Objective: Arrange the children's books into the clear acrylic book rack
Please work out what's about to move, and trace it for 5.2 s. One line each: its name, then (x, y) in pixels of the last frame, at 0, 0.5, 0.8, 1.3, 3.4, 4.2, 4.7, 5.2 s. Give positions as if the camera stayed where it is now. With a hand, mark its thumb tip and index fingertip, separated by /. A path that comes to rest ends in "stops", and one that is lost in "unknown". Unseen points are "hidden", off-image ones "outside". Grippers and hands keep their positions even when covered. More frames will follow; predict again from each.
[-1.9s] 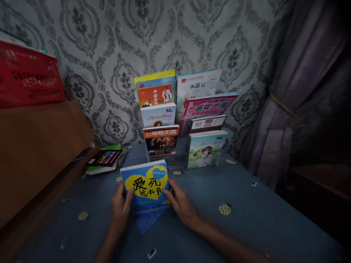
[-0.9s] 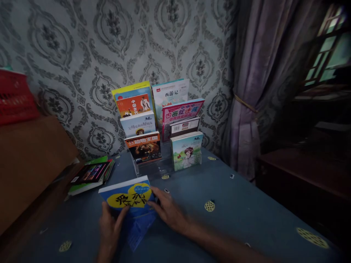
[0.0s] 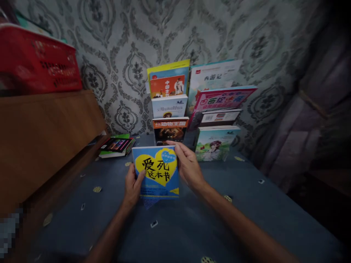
light blue book with yellow heart: (157, 172) (152, 201) (151, 201) (150, 200) (150, 201) (151, 203) stops
left hand: (144, 168)/(142, 168) (139, 182)/(137, 177) (138, 183)/(137, 176) (139, 183)/(138, 180) (137, 188)/(135, 179) (143, 194)/(142, 182) (155, 182)/(161, 177) (154, 185)/(159, 179)
right hand: (174, 145)/(165, 144) (158, 175)/(154, 171) (138, 186)/(133, 177) (162, 183)/(156, 174) (168, 224)/(161, 206) (167, 225)/(161, 204) (167, 219)/(168, 191) (162, 202)/(161, 186)

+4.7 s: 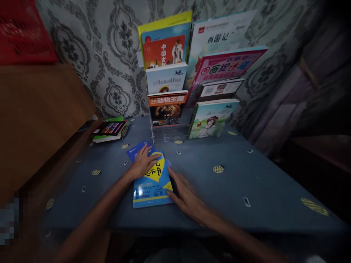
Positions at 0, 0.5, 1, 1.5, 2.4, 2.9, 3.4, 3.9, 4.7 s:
light blue book with yellow heart: (152, 179) (152, 179) (151, 177) (153, 178) (150, 177) (139, 175) (149, 169) (150, 173) (149, 169)
left hand: (154, 160)/(160, 155) (153, 162)/(158, 156) (136, 155)/(134, 150) (147, 165)/(147, 158) (136, 162)/(134, 155) (128, 152)/(128, 151) (133, 189)/(141, 185) (136, 164)/(138, 155) (164, 178)/(171, 172)
right hand: (168, 190)/(167, 166) (162, 176)/(160, 163) (160, 159)/(158, 151) (167, 159)/(166, 161) (164, 173)/(167, 174) (150, 165)/(155, 166) (167, 166)/(158, 165) (138, 164)/(131, 153) (156, 153)/(150, 146)

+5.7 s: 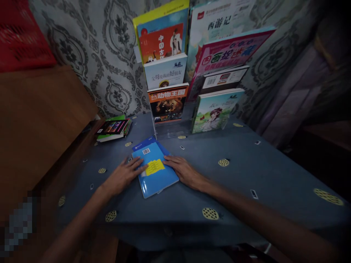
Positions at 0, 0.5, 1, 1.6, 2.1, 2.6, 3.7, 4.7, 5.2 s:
light blue book with yellow heart: (154, 169) (154, 166) (156, 156) (150, 148) (163, 102) (167, 88) (169, 100) stops
left hand: (133, 174)/(148, 166) (139, 173)/(153, 168) (141, 161)/(147, 151) (144, 155)/(144, 155) (155, 116)/(153, 114) (159, 98)/(157, 95) (159, 104)/(152, 105) (156, 101)/(150, 102) (154, 100)/(149, 100)
right hand: (171, 168)/(161, 163) (174, 167)/(163, 162) (168, 160)/(161, 149) (165, 151)/(162, 150) (177, 112)/(173, 116) (179, 96)/(175, 90) (181, 102)/(183, 96) (181, 106)/(180, 104) (180, 107)/(181, 106)

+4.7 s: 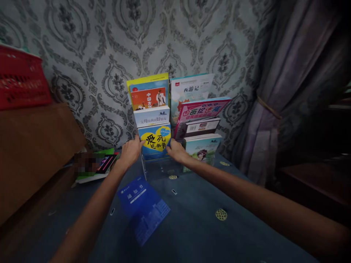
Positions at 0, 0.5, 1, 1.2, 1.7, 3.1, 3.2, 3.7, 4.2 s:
thin dark blue booklet: (143, 207) (143, 207) (143, 207) (143, 207) (143, 207) (143, 207) (143, 207) (139, 213) (138, 217)
left hand: (144, 141)/(138, 141) (142, 140)/(138, 139) (143, 140)/(138, 140) (143, 140)/(138, 140) (141, 144)/(139, 144) (104, 175)/(102, 168) (104, 176)/(101, 168) (126, 186)/(123, 187) (134, 189)/(129, 191)
right hand: (168, 147)/(167, 143) (168, 148)/(168, 146) (168, 150)/(169, 145) (168, 151)/(169, 146) (169, 152)/(169, 144) (148, 208)/(141, 199) (148, 208)/(142, 199) (142, 231)/(140, 208) (145, 262)/(132, 248)

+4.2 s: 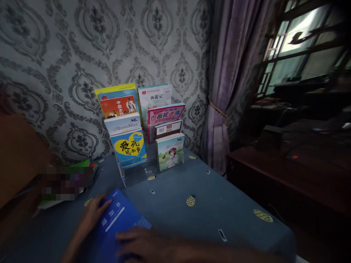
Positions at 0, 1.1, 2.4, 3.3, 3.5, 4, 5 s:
thin dark blue booklet: (118, 226) (128, 231) (145, 220) stops
left hand: (112, 198)/(108, 202) (114, 196)/(111, 205) (134, 217)/(132, 208) (134, 214)/(135, 199) (138, 214)/(144, 202) outside (133, 188)/(128, 186)
right hand: outside/(112, 259) (172, 147)/(168, 137) (133, 208)/(126, 201) (152, 198)/(146, 188) (152, 198)/(146, 192) (151, 201)/(146, 194) (149, 207)/(147, 193)

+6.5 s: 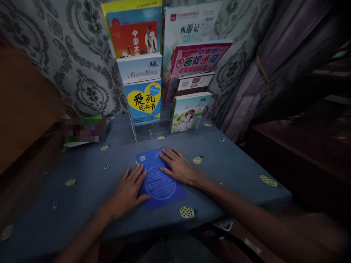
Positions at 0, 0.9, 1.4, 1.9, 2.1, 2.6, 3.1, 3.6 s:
thin dark blue booklet: (160, 177) (159, 155) (181, 123) (194, 107) (198, 107) stops
right hand: (160, 168)/(158, 155) (179, 162)/(169, 158) (196, 123)/(191, 126) (208, 99)/(203, 101) (210, 99)/(204, 101) (213, 98)/(208, 100) (212, 98)/(206, 99) (215, 100)/(208, 100)

